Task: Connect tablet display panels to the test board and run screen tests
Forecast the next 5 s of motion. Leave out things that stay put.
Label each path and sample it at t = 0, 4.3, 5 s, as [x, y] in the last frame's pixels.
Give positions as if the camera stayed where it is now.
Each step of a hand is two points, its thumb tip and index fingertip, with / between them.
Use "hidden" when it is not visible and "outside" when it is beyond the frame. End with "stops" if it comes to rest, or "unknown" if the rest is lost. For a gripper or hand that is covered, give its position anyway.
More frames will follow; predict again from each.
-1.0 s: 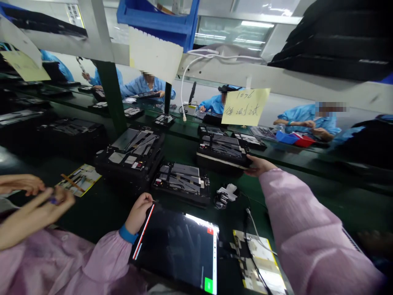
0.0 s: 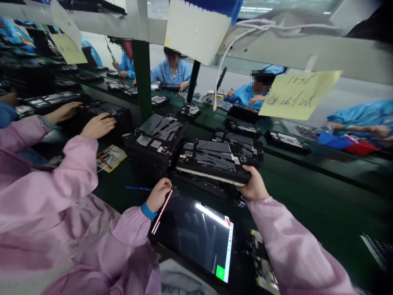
blue marker pen: [139, 188] [145, 187] [162, 197]
left hand: [172, 189]/[170, 188] [156, 176]/[144, 174] [173, 192]/[169, 191]
right hand: [241, 165]/[238, 167] [274, 254]/[294, 238] [270, 260]/[267, 242]

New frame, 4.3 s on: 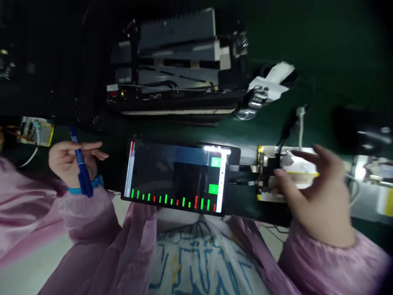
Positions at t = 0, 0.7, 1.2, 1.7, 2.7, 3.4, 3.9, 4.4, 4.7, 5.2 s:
tablet display panel: [176, 176] [175, 175] [174, 175] [173, 174] [173, 176] [174, 174] [170, 179] [176, 228] [182, 180] [179, 186]
blue marker pen: [81, 162] [109, 165] [107, 164] [107, 162] [104, 163] [105, 163] [96, 172] [10, 285] [108, 206] [96, 237]
left hand: [82, 141]/[67, 146] [123, 150]/[119, 151] [128, 156]/[115, 152] [127, 154]/[117, 152] [126, 155]/[116, 152] [126, 153]/[116, 152] [118, 159]/[103, 160] [86, 253]/[49, 247] [124, 193]/[115, 206] [105, 237]/[124, 212]
right hand: [274, 174]/[314, 144] [267, 183]/[267, 163] [269, 177]/[258, 168] [267, 175]/[251, 169] [266, 178]/[257, 175] [267, 178]/[262, 177] [267, 179]/[266, 178] [253, 233]/[233, 216] [246, 189]/[224, 176] [203, 183]/[199, 162]

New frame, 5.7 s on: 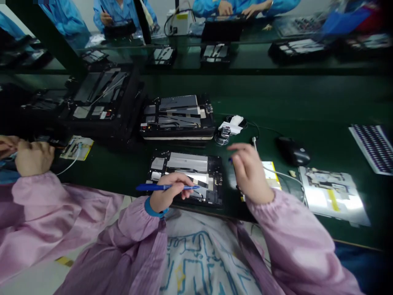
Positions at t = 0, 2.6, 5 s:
tablet display panel: [186, 176] [214, 150] hidden
blue marker pen: [167, 188] [139, 166] hidden
left hand: [188, 184]/[194, 187] [151, 156]/[153, 155] [60, 149]/[84, 126]
right hand: [232, 156]/[228, 163] [279, 154]/[276, 137] unknown

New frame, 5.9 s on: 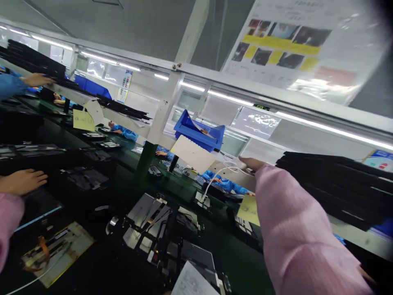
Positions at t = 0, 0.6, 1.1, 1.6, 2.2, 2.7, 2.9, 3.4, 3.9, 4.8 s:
paper record sheet: hidden [183, 281] [191, 290] outside outside outside outside stops
white pen with orange topper: hidden hidden hidden [313, 153] outside outside outside outside outside outside

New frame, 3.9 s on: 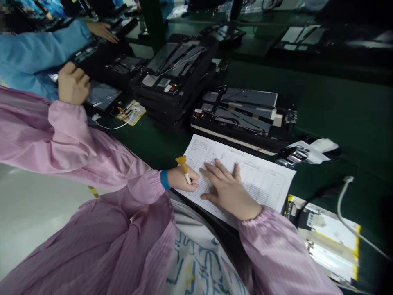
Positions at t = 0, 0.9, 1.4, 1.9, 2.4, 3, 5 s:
paper record sheet: [236, 180] [236, 180] [236, 180] [236, 180] [236, 180] [223, 186] hidden
white pen with orange topper: [185, 170] [185, 170] [185, 172] [185, 172] [182, 169] [178, 159] hidden
left hand: [196, 186]/[187, 183] [195, 187]/[187, 185] [194, 189]/[186, 187] [197, 190]/[188, 188] [198, 190]/[187, 188] [186, 153]/[185, 148] unknown

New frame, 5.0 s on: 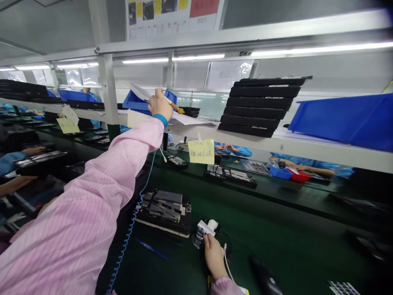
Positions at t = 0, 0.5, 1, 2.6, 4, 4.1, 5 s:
tablet display panel: hidden hidden hidden [167, 207] [172, 266] [157, 291] [152, 283]
blue marker pen: [152, 250] [152, 250] [152, 250] [152, 250] [119, 233] [127, 234] [127, 243]
paper record sheet: [178, 116] hidden hidden [196, 123] hidden hidden hidden
white pen with orange topper: [174, 107] [205, 115] [218, 121] [208, 125] hidden hidden hidden
left hand: [176, 102]/[169, 93] [198, 114]/[197, 106] [204, 114]/[204, 113] outside [131, 227]/[135, 232] [138, 231]/[140, 234] [132, 259]/[127, 254]
right hand: [206, 235]/[201, 243] [202, 236]/[204, 238] [201, 237]/[205, 237] [197, 230]/[199, 230] [200, 280]/[209, 266] outside/[199, 288] [171, 293]/outside

